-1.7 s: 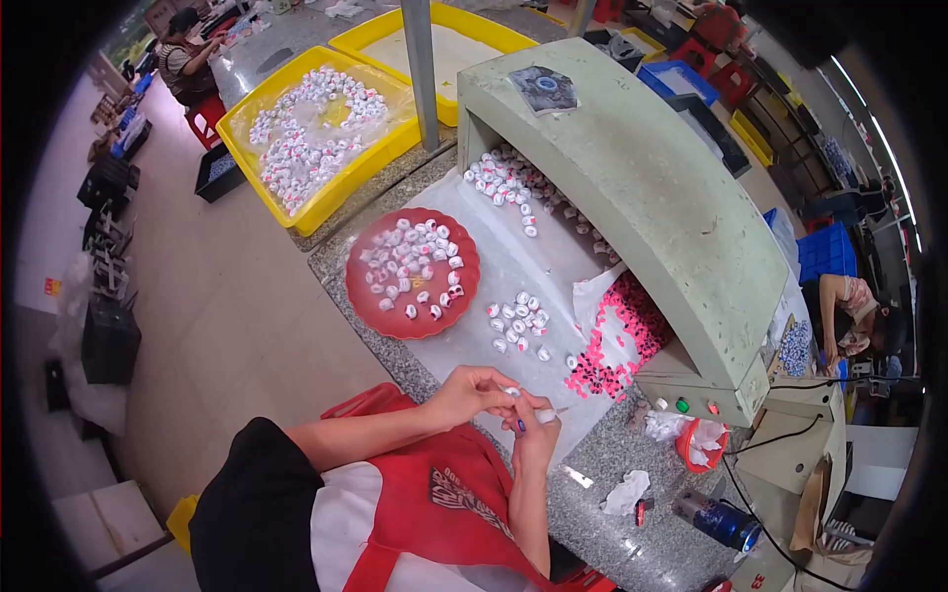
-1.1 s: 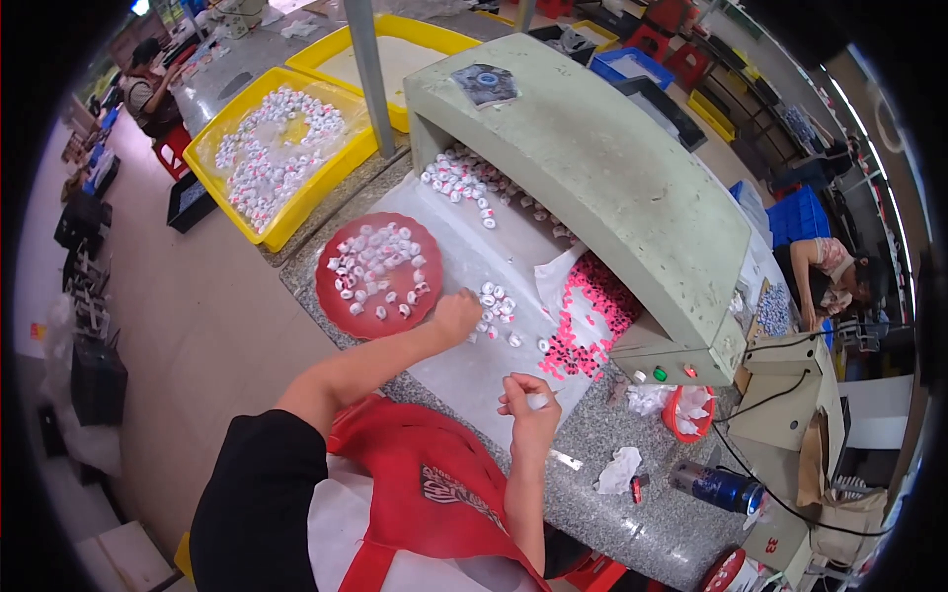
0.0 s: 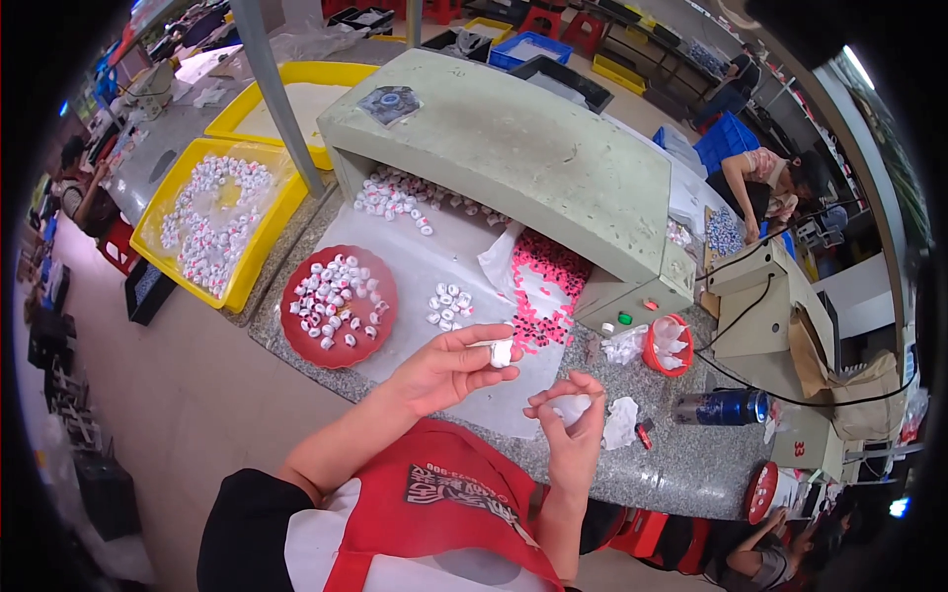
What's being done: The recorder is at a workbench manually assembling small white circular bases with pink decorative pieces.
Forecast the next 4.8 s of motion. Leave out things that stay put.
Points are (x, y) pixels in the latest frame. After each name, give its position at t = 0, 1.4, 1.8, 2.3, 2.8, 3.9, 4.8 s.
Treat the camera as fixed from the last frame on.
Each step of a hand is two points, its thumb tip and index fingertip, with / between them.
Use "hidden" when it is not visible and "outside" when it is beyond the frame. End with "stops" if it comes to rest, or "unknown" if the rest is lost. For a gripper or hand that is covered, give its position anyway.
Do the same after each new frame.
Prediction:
small glue bottle: (564, 408) (608, 436) (604, 446) (596, 458) (575, 466) stops
white round base: (501, 352) (530, 383) (527, 393) (517, 378) (526, 380) stops
left hand: (482, 352)/(508, 330) (518, 381)/(537, 354) (518, 391)/(531, 374) (514, 391)/(526, 353) (520, 396)/(525, 364) (521, 396)/(530, 367) (516, 393)/(522, 363)
right hand: (539, 406)/(571, 375) (611, 441)/(618, 416) (602, 452)/(620, 427) (592, 460)/(609, 435) (560, 459)/(580, 445) stops

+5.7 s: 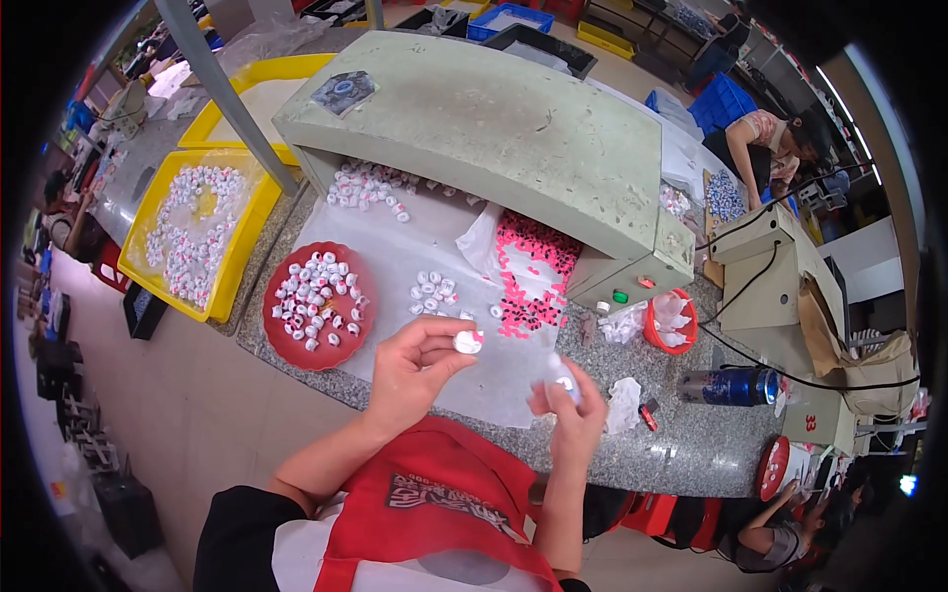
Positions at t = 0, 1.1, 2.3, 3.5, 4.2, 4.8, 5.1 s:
small glue bottle: (561, 383) (551, 427) (543, 405) (563, 421) (615, 387) (556, 438) (552, 456)
crumpled white tissue: (624, 404) (624, 404) (624, 404) (624, 404) (624, 404) (499, 395) (510, 399)
white round base: (468, 342) (498, 393) (499, 376) (512, 406) (498, 379) (512, 399) (518, 408)
pink and black decorative piece: hidden (497, 401) hidden (516, 414) (497, 386) (509, 406) (514, 414)
left hand: (472, 361)/(471, 328) (482, 410)/(495, 379) (490, 389)/(503, 364) (496, 419)/(507, 389) (486, 384)/(498, 363) (496, 402)/(516, 384) (499, 403)/(517, 394)
right hand: (553, 385)/(555, 372) (507, 407)/(519, 402) (503, 393)/(513, 377) (514, 416)/(531, 396) (603, 378)/(612, 379) (523, 421)/(533, 401) (535, 430)/(541, 424)

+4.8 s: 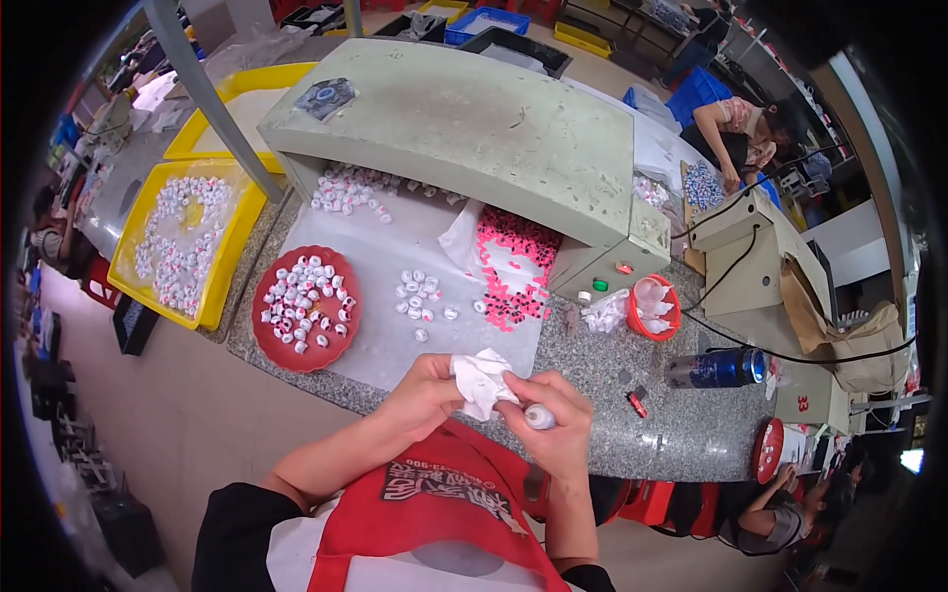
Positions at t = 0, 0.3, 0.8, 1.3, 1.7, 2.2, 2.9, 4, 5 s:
small glue bottle: (539, 417) (537, 436) (549, 428) (523, 403) (507, 373) (529, 376) (555, 472) (538, 469) (540, 448)
crumpled white tissue: (483, 382) (494, 387) (631, 377) stops
white round base: (493, 381) (500, 390) (511, 404) (480, 389) hidden hidden hidden hidden hidden
white round base: hidden hidden hidden hidden hidden (419, 258) (482, 367) stops
pink and black decorative piece: (490, 388) (496, 396) (506, 410) hidden hidden hidden hidden hidden hidden
left hand: (479, 385)/(497, 367) (481, 386)/(498, 377) (494, 398)/(506, 388) (470, 395)/(478, 379) (370, 299)/(367, 281) (414, 265)/(419, 253) (474, 386)/(490, 350) (470, 392)/(479, 356) (462, 383)/(473, 345)
right hand: (506, 403)/(514, 381) (519, 411)/(524, 404) (513, 418)/(530, 393) (482, 398)/(489, 389) (477, 366)/(482, 362) (497, 367)/(511, 355) (537, 468)/(568, 451) (521, 460)/(540, 452) (536, 437)/(548, 422)

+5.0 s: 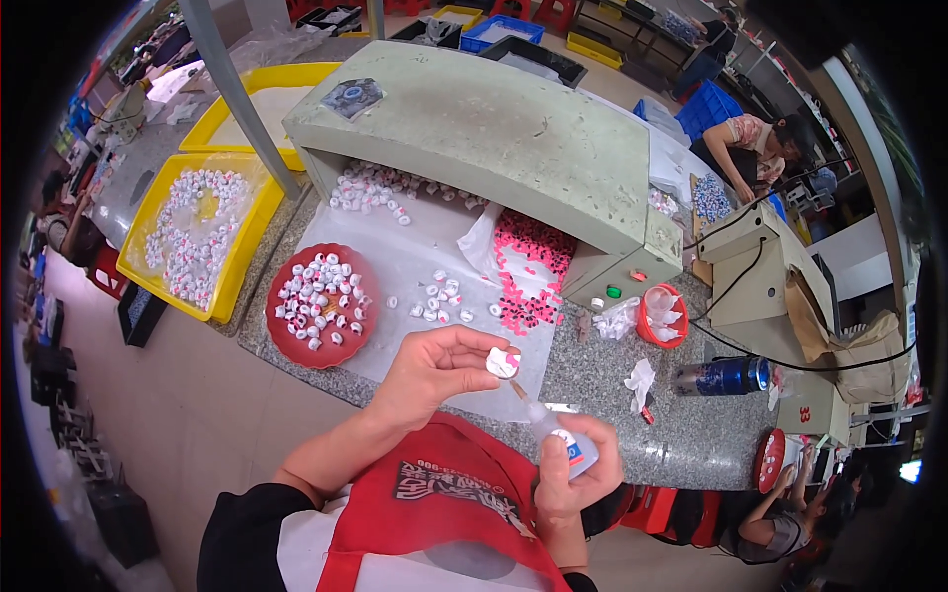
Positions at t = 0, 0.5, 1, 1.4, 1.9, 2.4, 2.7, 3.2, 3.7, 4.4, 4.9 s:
small glue bottle: (563, 443) (520, 335) (533, 331) (565, 395) (559, 403) (555, 407) (552, 397) (558, 397) (568, 405) (543, 382) (468, 340)
white round base: (502, 363) (478, 324) (476, 339) (503, 345) (507, 367) (507, 375) (506, 364) (521, 363) (517, 391) (495, 363) hidden
pink and black decorative piece: hidden hidden hidden (509, 371) (503, 376) (511, 374) (516, 372) (524, 369) (519, 397) hidden hidden
left hand: (488, 379)/(499, 342) (475, 342)/(479, 316) (471, 356)/(475, 323) (493, 360)/(500, 332) (491, 382)/(506, 356) (495, 379)/(512, 362) (498, 371)/(513, 354) (503, 358)/(510, 332) (504, 402)/(510, 374) (485, 369)/(487, 349) (355, 310)/(351, 293)
right hand: (559, 431)/(571, 417) (516, 336)/(524, 333) (523, 333)/(533, 330) (530, 371)/(535, 363) (523, 383)/(539, 379) (514, 387)/(523, 369) (513, 379)/(522, 365) (519, 374)/(535, 352) (516, 404)/(527, 380) (495, 369)/(499, 354) (443, 331)/(449, 328)

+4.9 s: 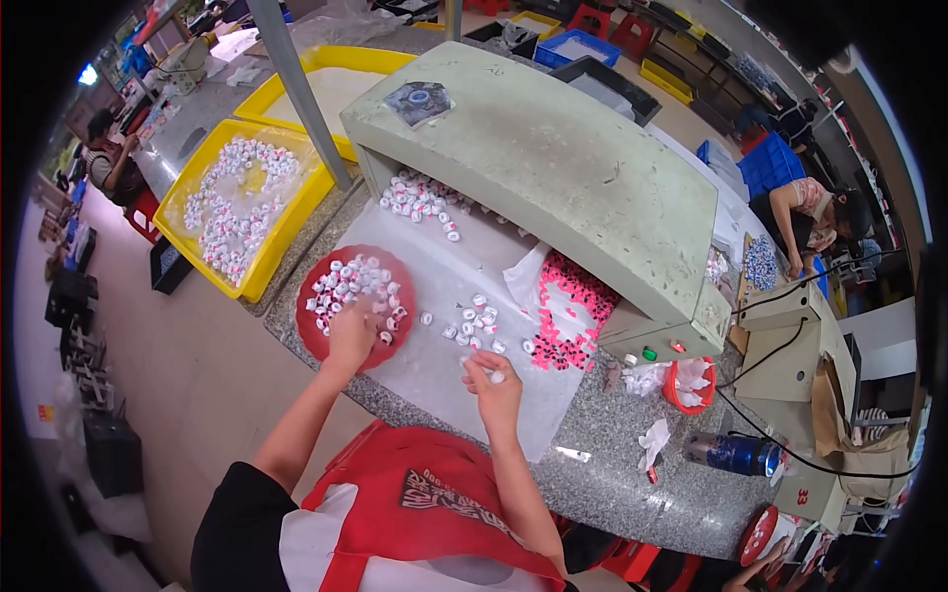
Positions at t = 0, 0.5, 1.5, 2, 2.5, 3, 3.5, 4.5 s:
small glue bottle: (495, 376) (566, 428) (573, 522) (577, 518) (581, 518) (579, 506) (577, 456) (573, 403)
white round base: hidden (499, 280) (539, 423) (538, 414) (542, 415) (539, 409) (527, 384) (505, 371)
left hand: (386, 321)/(384, 302) (495, 300)/(503, 280) (529, 441)/(544, 407) (526, 430)/(542, 398) (525, 432)/(544, 398) (522, 423)/(541, 388) (521, 398)/(531, 373) (496, 389)/(506, 355)
right hand: (471, 363)/(478, 359) (544, 418)/(573, 401) (561, 507)/(581, 502) (565, 496)/(585, 496) (570, 496)/(590, 497) (571, 484)/(591, 481) (534, 368)/(544, 370) (571, 383)/(572, 373)

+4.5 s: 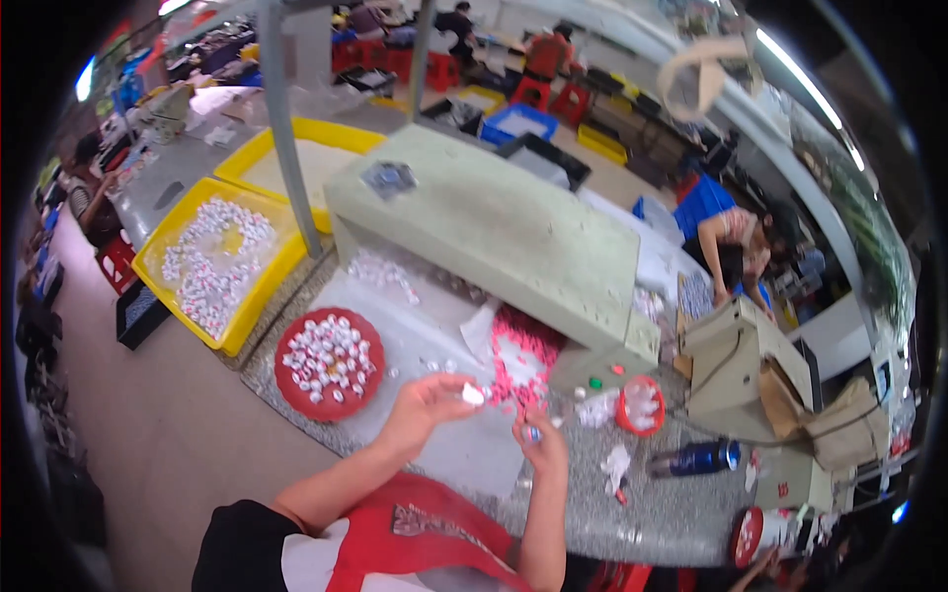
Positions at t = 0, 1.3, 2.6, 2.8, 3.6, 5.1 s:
small glue bottle: (533, 434) (488, 453) (548, 468) (546, 464) (543, 454) (537, 476)
white round base: (472, 394) (477, 395) (507, 440) (506, 438) (501, 435) (500, 450)
left hand: (467, 409)/(473, 382) (470, 411)/(474, 383) (497, 444)/(512, 429) (497, 442)/(511, 427) (489, 446)/(500, 430) (491, 455)/(498, 437)
right hand: (529, 415)/(528, 409) (491, 453)/(494, 448) (511, 449)/(521, 443) (509, 448)/(520, 442) (501, 446)/(509, 433) (504, 455)/(510, 445)

